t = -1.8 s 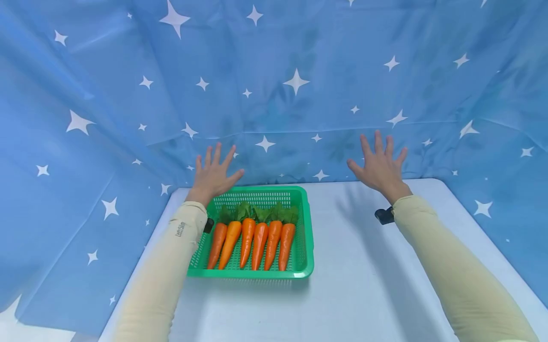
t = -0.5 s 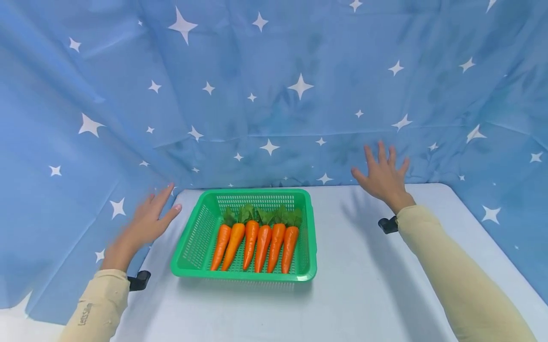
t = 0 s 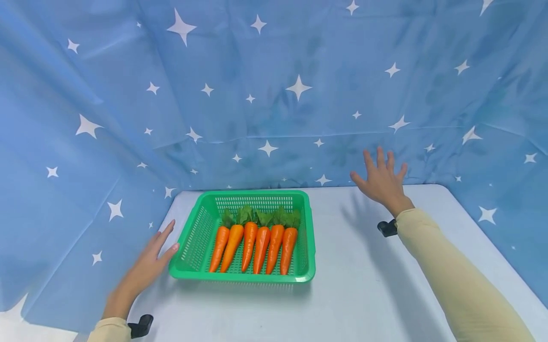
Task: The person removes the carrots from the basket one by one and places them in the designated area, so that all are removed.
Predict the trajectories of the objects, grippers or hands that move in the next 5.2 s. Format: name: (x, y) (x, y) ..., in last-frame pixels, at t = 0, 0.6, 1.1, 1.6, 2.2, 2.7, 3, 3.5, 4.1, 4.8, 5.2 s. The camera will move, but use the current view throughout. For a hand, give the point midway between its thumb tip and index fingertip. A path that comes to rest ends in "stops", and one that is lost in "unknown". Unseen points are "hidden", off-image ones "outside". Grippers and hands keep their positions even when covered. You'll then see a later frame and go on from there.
left hand: (180, 233) (184, 247) stops
right hand: (364, 161) (355, 159) (347, 152) (326, 155) (315, 164) (298, 181) (291, 192) (289, 206) (285, 211) (281, 215) (281, 218)

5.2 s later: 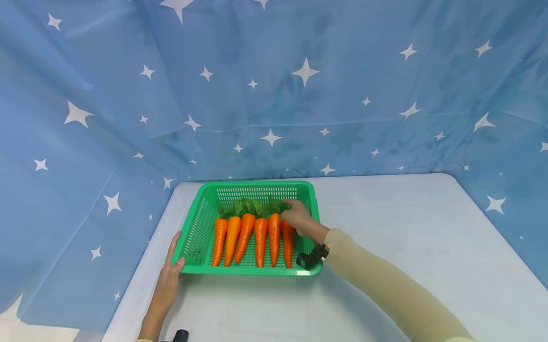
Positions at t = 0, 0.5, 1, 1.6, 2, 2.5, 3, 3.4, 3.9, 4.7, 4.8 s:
orange carrot with green leaves: (289, 242) (287, 243) (283, 240) (282, 233) (281, 230) (288, 226) (307, 219) (321, 218) (336, 219) (335, 232) (334, 235)
right hand: (286, 211) (288, 217) (287, 212) (283, 210) (281, 207) (288, 203) (310, 194) (325, 193) (341, 197) (339, 212) (338, 213)

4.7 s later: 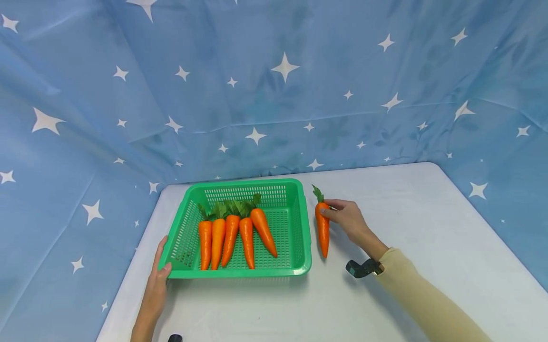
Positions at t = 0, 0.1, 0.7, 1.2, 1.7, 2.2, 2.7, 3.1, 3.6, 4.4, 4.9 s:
orange carrot with green leaves: (323, 228) (322, 230) (323, 237) (323, 242) (321, 242) (312, 237) stops
right hand: (327, 207) (326, 208) (323, 213) (322, 213) (325, 210) (334, 198) (332, 189) (325, 180) (305, 174) (280, 177) (266, 187)

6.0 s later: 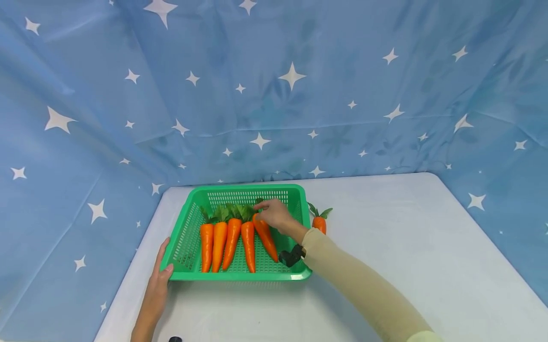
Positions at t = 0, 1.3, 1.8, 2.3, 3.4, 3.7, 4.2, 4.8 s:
orange carrot with green leaves: (265, 237) (268, 241) (266, 241) (265, 235) (277, 220) (284, 217) (307, 215) (330, 218)
right hand: (259, 215) (261, 225) (262, 224) (262, 217) (276, 201) (285, 198) (309, 194) (334, 198)

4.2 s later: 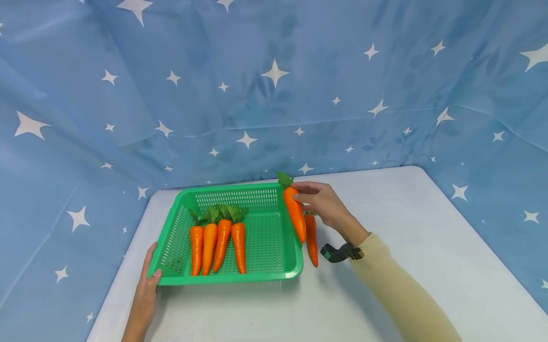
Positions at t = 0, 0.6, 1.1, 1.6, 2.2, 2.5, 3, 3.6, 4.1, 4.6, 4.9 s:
orange carrot with green leaves: (295, 213) (319, 215) (330, 220) (333, 227) (330, 233) (328, 235) stops
right hand: (297, 192) (323, 194) (334, 200) (338, 208) (335, 215) (334, 216) (332, 217) (329, 215) (334, 202) (336, 195) (334, 193)

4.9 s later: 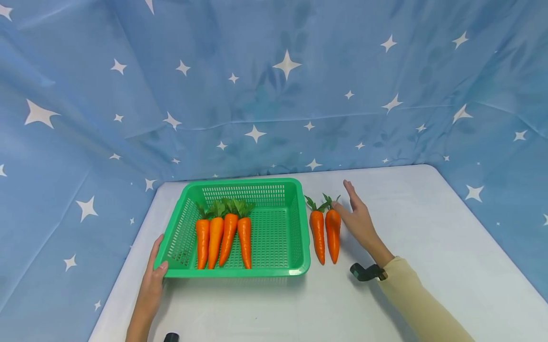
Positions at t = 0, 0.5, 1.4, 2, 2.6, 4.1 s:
right hand: (344, 191) (338, 187) (327, 179) (316, 175) (294, 169) (252, 181)

